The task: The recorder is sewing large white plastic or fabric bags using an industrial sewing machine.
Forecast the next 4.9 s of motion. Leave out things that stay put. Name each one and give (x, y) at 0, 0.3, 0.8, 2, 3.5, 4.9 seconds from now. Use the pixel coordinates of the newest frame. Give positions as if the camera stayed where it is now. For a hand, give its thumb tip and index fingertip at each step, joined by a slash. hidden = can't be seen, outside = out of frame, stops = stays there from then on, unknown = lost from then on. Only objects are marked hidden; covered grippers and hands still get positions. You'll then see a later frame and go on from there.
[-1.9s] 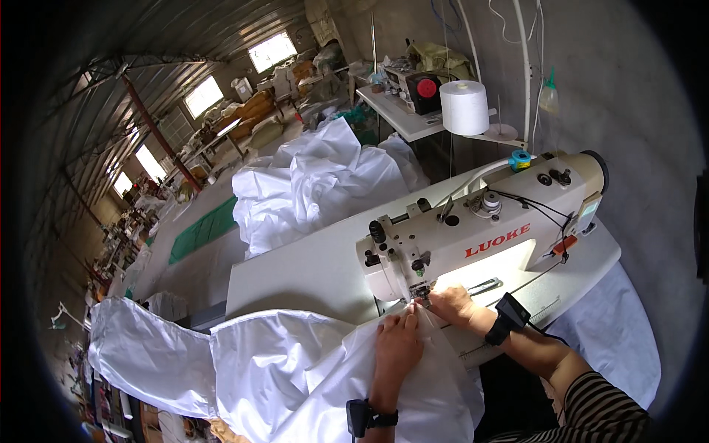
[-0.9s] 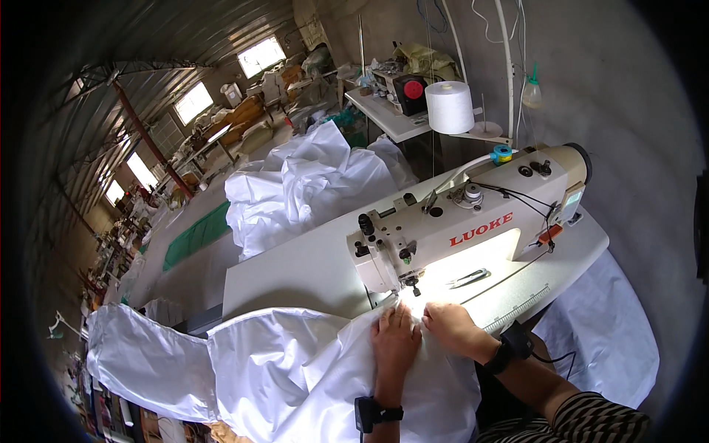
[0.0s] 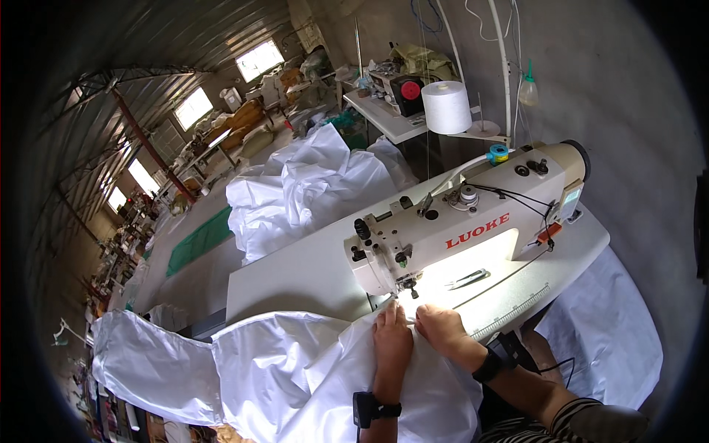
large white fabric bag: (328, 377) (328, 378) (329, 375) (337, 383) (346, 386) (343, 388)
left hand: (404, 323)/(400, 306) (404, 327)/(401, 308) (405, 332)/(407, 311) (414, 374)/(421, 360) (462, 433)/(438, 421) outside
right hand: (415, 320)/(424, 317) (419, 321)/(418, 316) (420, 310)/(417, 303) (417, 332)/(407, 315) (464, 434)/(463, 427) outside

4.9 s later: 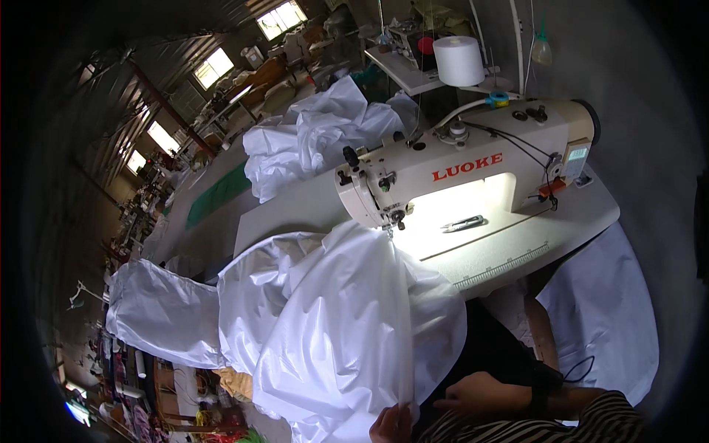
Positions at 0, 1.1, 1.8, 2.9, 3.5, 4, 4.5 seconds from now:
large white fabric bag: (332, 323) (322, 317) (320, 298) (318, 306) (314, 311) (317, 306) (313, 311)
left hand: (406, 409)/(407, 406) (422, 406)/(421, 401) (411, 357)/(414, 347) (373, 383)/(360, 376) (400, 414)/(400, 404) (393, 358)/(351, 355) (360, 418)/(357, 405)
right hand: (440, 413)/(449, 408) (421, 369)/(410, 370) (415, 311)/(412, 287) (484, 387)/(477, 381) (442, 412)/(443, 405) (462, 411)/(461, 411) (466, 410)/(467, 409)

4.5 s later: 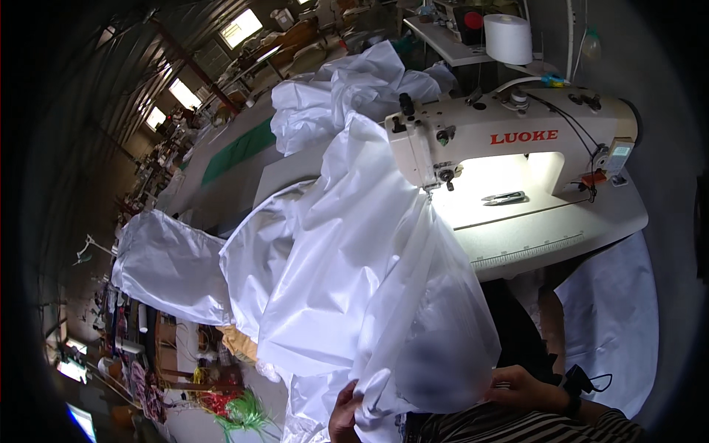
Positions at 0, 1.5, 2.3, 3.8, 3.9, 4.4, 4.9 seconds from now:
large white fabric bag: (335, 271) (365, 268) (343, 272) (347, 276) (348, 274) (344, 258) (336, 250)
left hand: (367, 392)/(366, 378) (399, 411)/(402, 402) (412, 398)/(413, 396) (454, 395)/(454, 390) (455, 393)/(453, 390) (453, 396)/(455, 388) (443, 331)/(442, 323)
right hand: (483, 397)/(483, 396) (447, 419)/(453, 410) (468, 396)/(469, 376) (466, 414)/(468, 406) (467, 411)/(469, 402) (450, 305)/(450, 272) (437, 270)/(438, 246)

